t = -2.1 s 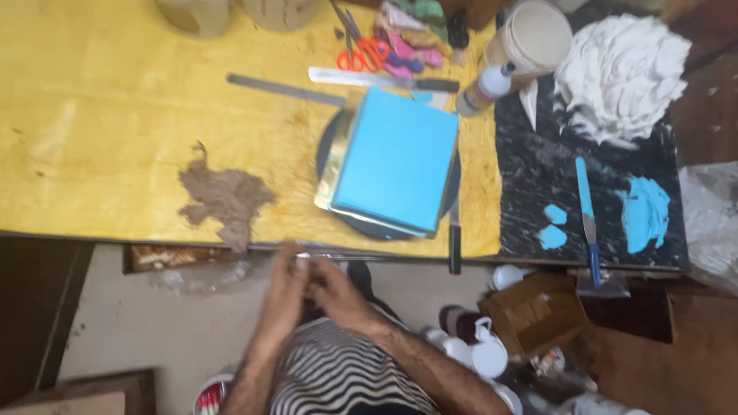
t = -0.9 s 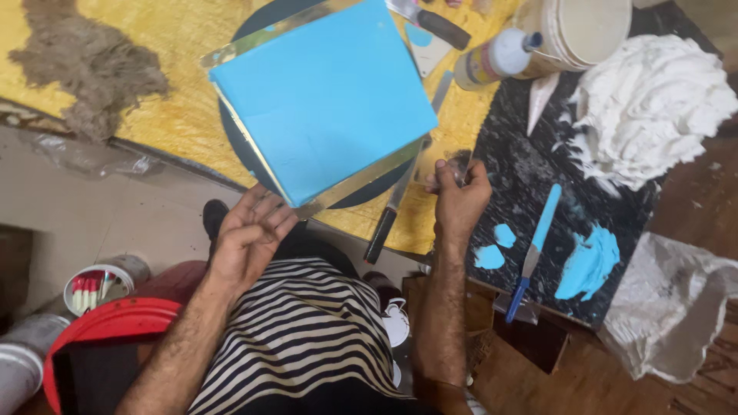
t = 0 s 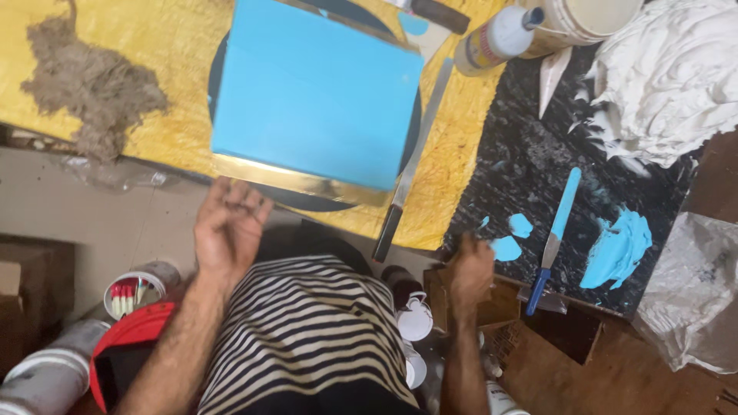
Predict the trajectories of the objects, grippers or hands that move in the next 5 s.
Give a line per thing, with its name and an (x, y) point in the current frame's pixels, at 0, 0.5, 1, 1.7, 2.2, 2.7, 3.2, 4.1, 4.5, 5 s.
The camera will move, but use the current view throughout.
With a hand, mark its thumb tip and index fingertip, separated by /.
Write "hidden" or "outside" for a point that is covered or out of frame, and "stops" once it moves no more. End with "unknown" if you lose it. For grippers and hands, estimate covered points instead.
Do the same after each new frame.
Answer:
square blue cake on gold board: (317, 98) (326, 100) (319, 108) (326, 98) (324, 99) (323, 99) (334, 103) (327, 113) (324, 112) (327, 96)
dark round cake turntable: (314, 106) (328, 110) (324, 114) (321, 100) (320, 109) (318, 107) (332, 111) (325, 115) (321, 112) (325, 103)
small clear plastic scraper: (473, 234) (449, 162) (366, 235) (458, 184) (445, 138) (340, 224) (482, 242) (421, 177) (476, 227) (446, 215)
left hand: (238, 206)/(235, 166) (284, 235)/(289, 181) (283, 229)/(282, 179) (279, 227)/(275, 172) (270, 226)/(269, 171) (267, 223)/(267, 168) (247, 205)/(235, 161) (280, 190)/(275, 172) (285, 191)/(278, 175) (314, 206)/(308, 193)
right hand: (468, 235)/(469, 240) (451, 163)/(452, 158) (389, 237)/(386, 231) (467, 187)/(471, 179) (448, 136)/(449, 132) (356, 222)/(355, 211) (468, 252)/(469, 238) (425, 179)/(425, 174) (472, 235)/(473, 229) (452, 221)/(457, 210)

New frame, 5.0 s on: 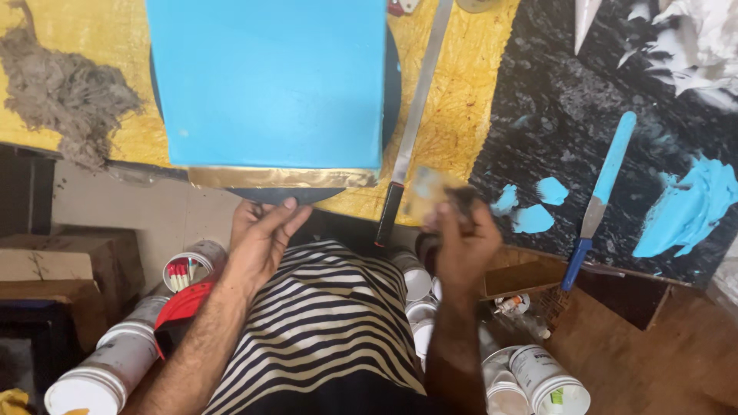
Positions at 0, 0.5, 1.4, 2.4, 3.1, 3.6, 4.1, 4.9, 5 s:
square blue cake on gold board: (272, 75) (266, 81) (267, 83) (258, 85) (257, 83) (251, 77) (259, 78) stops
small clear plastic scraper: (441, 196) (465, 182) (446, 79) (436, 85) (405, 122) (393, 137) (392, 155) (483, 162) (464, 150)
left hand: (287, 200)/(282, 185) (293, 204)/(294, 199) (256, 191)/(248, 170) (254, 190)/(248, 172) (261, 194)/(251, 172) (261, 193)/(250, 171) (267, 191)/(256, 169) (185, 176)/(204, 161) (167, 183)/(218, 165)
right hand: (447, 203)/(455, 188) (471, 185)/(473, 179) (450, 111)/(453, 99) (437, 115)/(448, 108) (424, 146)/(433, 143) (414, 162)/(422, 156) (413, 180)/(421, 174) (480, 191)/(490, 193) (466, 179)/(479, 178)

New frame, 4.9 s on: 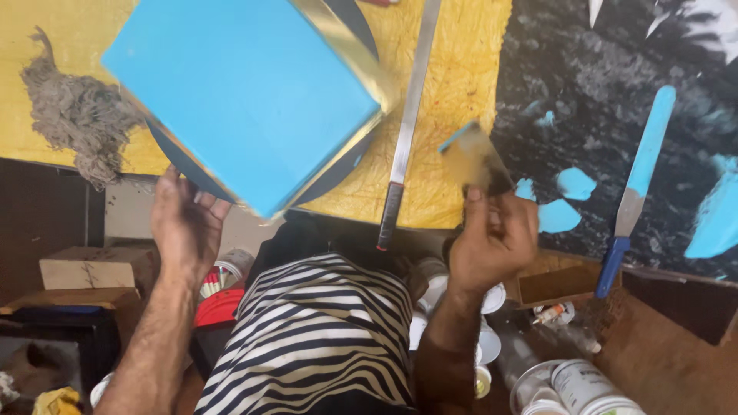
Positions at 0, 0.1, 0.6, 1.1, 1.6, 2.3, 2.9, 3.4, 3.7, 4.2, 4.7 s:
square blue cake on gold board: (244, 92) (242, 89) (253, 86) (256, 87) (255, 87) (234, 85) (232, 89) (231, 91) (240, 91) (249, 88) (240, 74)
small clear plastic scraper: (475, 159) (452, 146) (392, 49) (389, 56) (376, 78) (366, 100) (333, 142) (363, 169) (348, 176) (549, 112) (406, 70)
left hand: (172, 183)/(193, 169) (152, 191)/(205, 172) (155, 189)/(207, 162) (168, 185)/(216, 167) (166, 186)/(225, 164) (162, 190)/(227, 164) (165, 193)/(232, 167) (165, 191)/(232, 164) (170, 191)/(235, 167) (110, 194)/(183, 162) (140, 189)/(217, 157)
right hand: (473, 191)/(484, 194) (456, 178)/(470, 177) (401, 91)/(413, 72) (392, 96)/(400, 86) (384, 109)/(392, 104) (368, 138)/(378, 129) (367, 169)/(373, 161) (367, 184)/(372, 177) (368, 203)/(373, 193) (544, 139)/(536, 123) (414, 106)/(423, 88)

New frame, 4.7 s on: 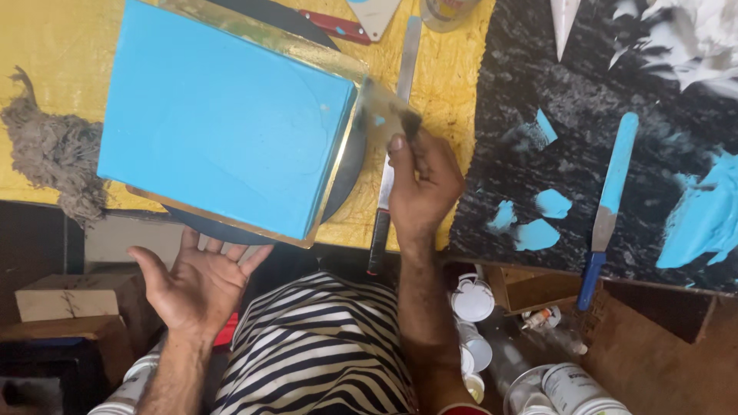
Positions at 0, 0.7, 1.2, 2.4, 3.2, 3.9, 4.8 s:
square blue cake on gold board: (225, 121) (225, 124) (221, 124) (207, 122) (227, 116) (227, 113) (220, 113)
dark round cake turntable: (248, 121) (245, 128) (246, 125) (229, 121) (240, 117) stops
small clear plastic scraper: (389, 112) (380, 130) (357, 163) (376, 195) (381, 89) (342, 96) (328, 142)
left hand: (129, 249)/(205, 199) (145, 251)/(210, 205) (147, 254)/(213, 207) (145, 248)/(210, 205) (109, 241)/(194, 198) (117, 235)/(196, 197) (116, 240)/(193, 199)
right hand: (398, 145)/(405, 128) (386, 165)/(392, 161) (373, 186)/(378, 190) (409, 218)/(419, 221) (392, 124)/(401, 104) (363, 123)/(369, 105) (352, 163)/(358, 160)

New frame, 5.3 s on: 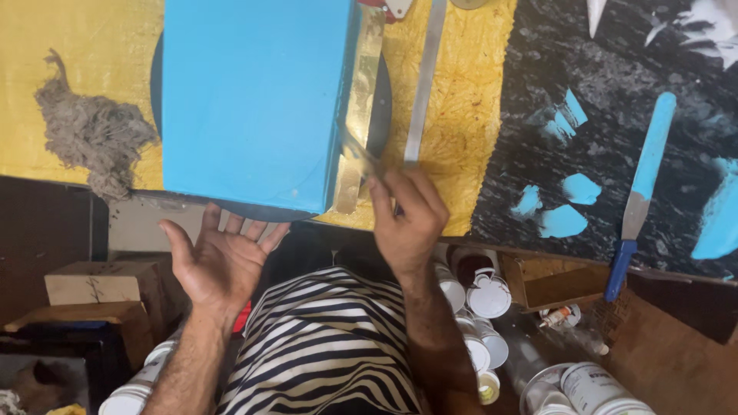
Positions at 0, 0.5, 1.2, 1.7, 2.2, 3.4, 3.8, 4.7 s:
square blue cake on gold board: (256, 98) (252, 106) (244, 107) (224, 82) (203, 105) (112, 161) stops
dark round cake turntable: (271, 101) (268, 107) (260, 101) (235, 88) (218, 118) (156, 158) stops
small clear plastic scraper: (359, 154) (351, 177) (346, 214) (531, 150) (487, 94) hidden hidden hidden
frayed brown rag: (92, 134) (92, 134) (92, 134) (92, 134) (92, 134) (64, 101) (78, 159) (109, 249)
left hand: (158, 222)/(225, 188) (162, 223)/(228, 186) (159, 218)/(227, 185) (148, 221)/(222, 185) (226, 221)/(221, 200) (64, 126)/(17, 91) outside/(14, 126) (67, 290)/(41, 257)
right hand: (382, 172)/(391, 167) (381, 198)/(389, 193) (376, 230)/(382, 228) (530, 171)/(524, 153) (506, 124)/(504, 112) (362, 228)/(392, 211) (356, 227)/(377, 209) (77, 275)/(66, 260)

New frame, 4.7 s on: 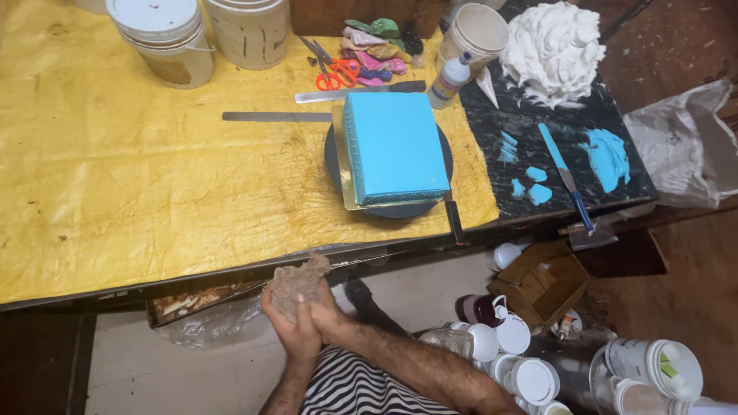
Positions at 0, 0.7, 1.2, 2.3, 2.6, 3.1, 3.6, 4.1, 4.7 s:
frayed brown rag: (297, 286) (239, 307) hidden hidden hidden (315, 284) (323, 217) (356, 209) hidden
blue-handled palette knife: (565, 175) (565, 175) (565, 175) (565, 175) (565, 175) (565, 175) (565, 175) (565, 175) (668, 175)
left hand: (302, 296)/(276, 280) (190, 312)/(241, 274) outside unknown
right hand: (294, 296)/(282, 289) (255, 340)/(237, 289) (287, 246)/(288, 235) (307, 226)/(308, 219) unknown

